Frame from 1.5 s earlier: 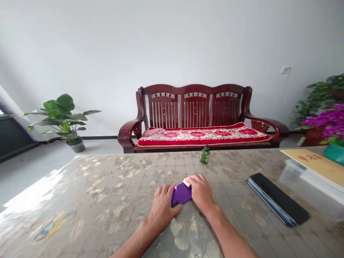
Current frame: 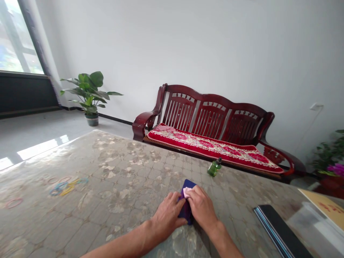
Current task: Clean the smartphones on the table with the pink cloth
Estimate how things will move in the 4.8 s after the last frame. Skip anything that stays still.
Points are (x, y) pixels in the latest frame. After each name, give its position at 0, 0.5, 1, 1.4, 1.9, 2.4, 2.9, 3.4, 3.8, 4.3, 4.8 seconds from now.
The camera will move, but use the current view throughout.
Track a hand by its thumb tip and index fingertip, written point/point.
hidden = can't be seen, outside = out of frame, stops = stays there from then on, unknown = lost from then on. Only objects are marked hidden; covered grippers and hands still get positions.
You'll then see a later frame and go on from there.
purple smartphone: (187, 202) (187, 196) (184, 194) (182, 190) (182, 189) (183, 189) stops
small pink cloth: (187, 192) (193, 180) (187, 187) (191, 183) (188, 181) (192, 181) (190, 184) (175, 181) (179, 193) (192, 193) (198, 190)
left hand: (185, 222)/(187, 204) (188, 216)/(186, 195) (176, 206)/(185, 192) (174, 202)/(172, 184) (175, 201)/(172, 184) (175, 201)/(172, 184) (175, 200)/(173, 184) (175, 200)/(173, 184) stops
right hand: (191, 194)/(185, 194) (196, 183)/(191, 181) (191, 189)/(185, 188) (194, 185)/(187, 184) (191, 184)/(185, 182) (194, 183)/(189, 181) (193, 187)/(187, 185) (176, 186)/(172, 188) (183, 195)/(176, 199) (196, 197)/(189, 194) (201, 194)/(193, 190)

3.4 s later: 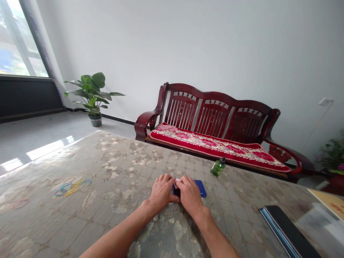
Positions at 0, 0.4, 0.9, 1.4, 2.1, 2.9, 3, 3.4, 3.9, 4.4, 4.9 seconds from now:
small pink cloth: (178, 181) (182, 193) (196, 193) (201, 190) (202, 182) (187, 194) (195, 193) (179, 190) (181, 190) (183, 191) (185, 187)
right hand: (179, 186)/(175, 188) (186, 195)/(179, 199) (200, 197)/(192, 194) (204, 194)/(197, 190) (206, 185)/(199, 184) (191, 198)/(186, 199) (196, 195)/(191, 196) (182, 192)/(178, 195) (183, 192)/(179, 194) (188, 193)/(182, 195) (187, 190)/(183, 192)

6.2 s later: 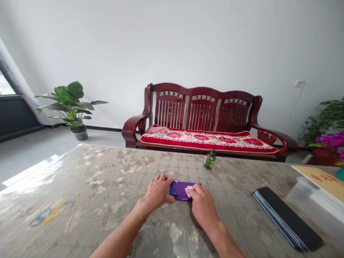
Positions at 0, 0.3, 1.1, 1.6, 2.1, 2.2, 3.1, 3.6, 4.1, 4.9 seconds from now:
purple smartphone: (184, 191) (185, 192) (185, 191) (186, 193) (187, 192) (186, 193) (184, 185) (183, 186) (190, 183) (187, 179)
small pink cloth: (189, 191) (197, 188) (199, 186) (200, 185) (203, 182) (202, 181) (200, 179) (197, 178) (206, 176) (200, 179)
left hand: (172, 201)/(173, 182) (172, 201)/(173, 182) (171, 203)/(173, 182) (172, 208)/(173, 186) (174, 205)/(174, 186) (175, 199)/(173, 189) (178, 188)/(176, 190) (174, 186)/(173, 189) (181, 184)/(181, 184) (189, 178)/(185, 181)
right hand: (194, 193)/(186, 191) (199, 192)/(193, 190) (204, 192)/(195, 186) (206, 188)/(197, 183) (206, 184)/(201, 179) (206, 184)/(201, 179) (204, 183)/(196, 177) (201, 183)/(193, 177) (207, 179)/(203, 174) (205, 182)/(198, 175)

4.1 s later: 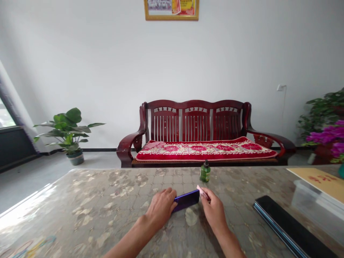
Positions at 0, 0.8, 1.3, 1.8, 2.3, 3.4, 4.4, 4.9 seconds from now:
purple smartphone: (184, 201) (180, 196) (181, 194) (185, 196) (175, 202) (187, 225) (185, 219) (185, 220)
small pink cloth: (201, 191) (194, 194) (191, 196) (197, 190) (183, 197) (193, 197) (186, 197) (182, 201)
left hand: (174, 203)/(174, 203) (182, 195)/(179, 200) (179, 192)/(177, 197) (183, 192)/(185, 186) (170, 199)/(168, 202) (177, 250)/(189, 233) (178, 245)/(186, 237) (182, 245)/(187, 237)
right hand: (202, 194)/(198, 188) (198, 198)/(192, 191) (193, 196)/(189, 190) (198, 191)/(194, 184) (191, 203)/(180, 193) (195, 198)/(191, 193) (191, 199)/(183, 199) (185, 205)/(178, 207)

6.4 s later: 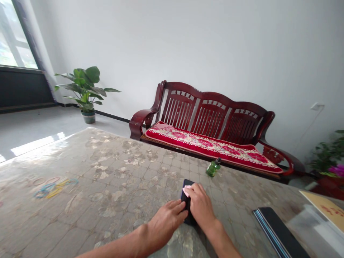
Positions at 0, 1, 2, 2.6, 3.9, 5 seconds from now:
small pink cloth: (187, 191) (192, 194) (193, 186) (195, 188) (180, 187) (177, 190)
left hand: (183, 222)/(190, 217) (181, 221)/(188, 217) (180, 221)/(188, 216) (185, 222)/(188, 219) (179, 188)/(182, 189) (178, 185)/(177, 198)
right hand: (191, 193)/(183, 192) (196, 197)/(190, 190) (199, 189)/(190, 186) (197, 189)/(192, 183) (185, 186)/(183, 191) (179, 197)/(176, 190)

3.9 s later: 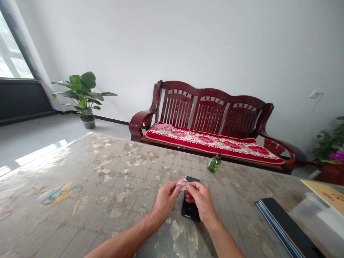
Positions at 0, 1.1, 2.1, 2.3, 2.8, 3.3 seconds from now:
small pink cloth: (182, 184) (179, 187) (190, 197) (188, 191) (190, 193) (192, 193)
left hand: (181, 185)/(184, 185) (180, 182)/(179, 195) (186, 217)/(190, 211) (186, 216)/(189, 216) unknown
right hand: (186, 183)/(185, 187) (181, 194)/(178, 187) (194, 203)/(186, 197) (191, 195)/(184, 190) (193, 199)/(185, 192) (197, 199)/(189, 192)

